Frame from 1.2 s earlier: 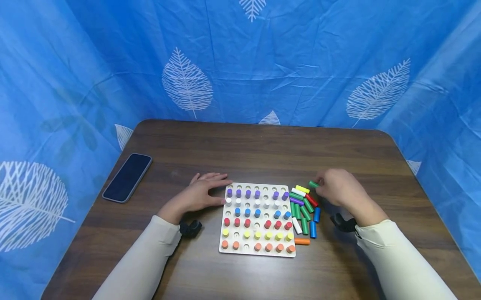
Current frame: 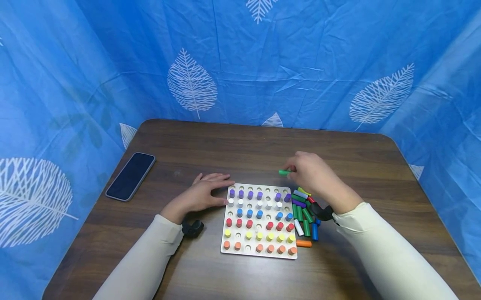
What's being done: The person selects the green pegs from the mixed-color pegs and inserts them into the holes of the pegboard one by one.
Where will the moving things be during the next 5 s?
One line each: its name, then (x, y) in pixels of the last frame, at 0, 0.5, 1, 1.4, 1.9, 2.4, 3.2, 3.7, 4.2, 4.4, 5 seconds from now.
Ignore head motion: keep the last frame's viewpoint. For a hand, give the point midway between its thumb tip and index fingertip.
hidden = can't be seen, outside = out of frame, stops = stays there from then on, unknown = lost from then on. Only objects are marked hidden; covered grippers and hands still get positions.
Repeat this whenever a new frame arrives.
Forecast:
green peg: (284, 172) (271, 173) (253, 175) (242, 178) (237, 182) (236, 185) (233, 187) stops
right hand: (288, 175) (275, 174) (256, 176) (246, 178) (241, 182) (239, 184) (235, 186) (235, 186) (232, 186) (232, 185) (240, 184)

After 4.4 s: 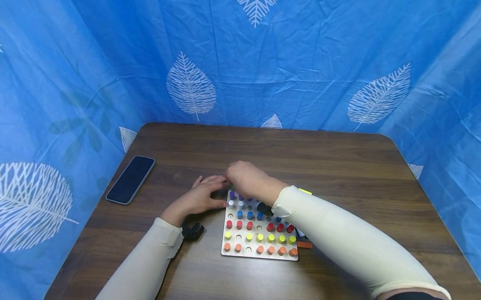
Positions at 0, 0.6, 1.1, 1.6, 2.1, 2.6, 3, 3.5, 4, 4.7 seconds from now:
right hand: (232, 186) (240, 186) (262, 189) (267, 190) (272, 188) (290, 191) (313, 203) (317, 220) (314, 219) (313, 218)

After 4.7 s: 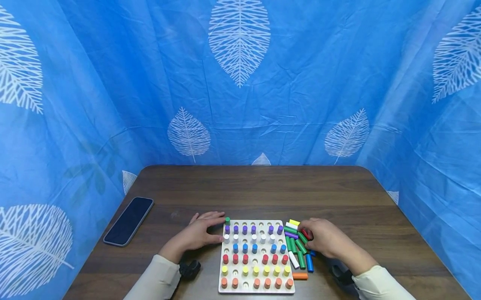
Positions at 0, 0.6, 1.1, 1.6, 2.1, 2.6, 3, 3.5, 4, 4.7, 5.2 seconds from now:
green peg: (303, 238) (301, 237) (299, 237) (303, 219) (298, 203) (289, 212) (288, 215) (288, 213) (286, 207) (264, 201) (251, 206)
right hand: (303, 242) (303, 243) (305, 242) (306, 225) (301, 208) (293, 218) (292, 220) (292, 217) (289, 211) (267, 200) (251, 203)

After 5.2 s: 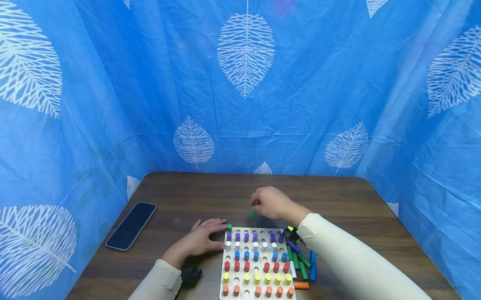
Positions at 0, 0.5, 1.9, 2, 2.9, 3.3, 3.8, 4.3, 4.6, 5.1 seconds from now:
green peg: (253, 212) (244, 217) (240, 227) stops
right hand: (254, 209) (246, 217) (237, 228) (237, 228) (236, 231) (237, 230) (237, 231) (237, 232) (256, 223) (293, 238)

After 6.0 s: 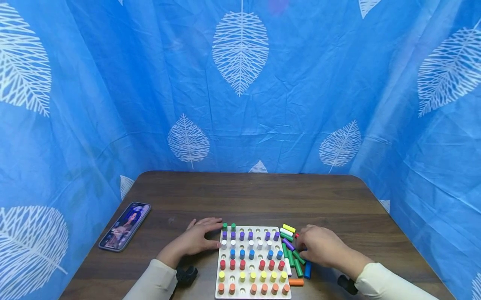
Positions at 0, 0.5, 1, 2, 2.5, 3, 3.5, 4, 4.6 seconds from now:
green peg: (286, 237) (286, 237) (286, 237) (286, 236) (284, 234) (282, 221) (279, 216) (267, 210) (255, 211)
right hand: (301, 259) (300, 259) (299, 250) (289, 236) (289, 239) (287, 225) (283, 219) (268, 211) (256, 212)

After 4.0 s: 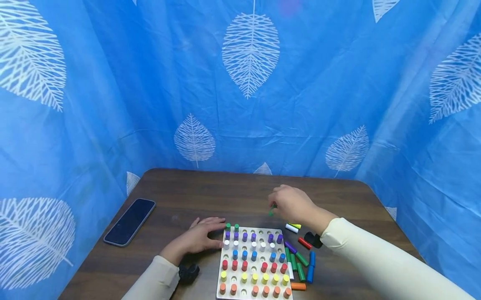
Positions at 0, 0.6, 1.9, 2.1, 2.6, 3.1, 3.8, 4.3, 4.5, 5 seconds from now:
green peg: (271, 212) (259, 212) (245, 227) stops
right hand: (273, 213) (261, 213) (245, 225) (244, 227) (243, 228) (242, 226) (246, 226) (276, 223) (290, 230) (311, 256)

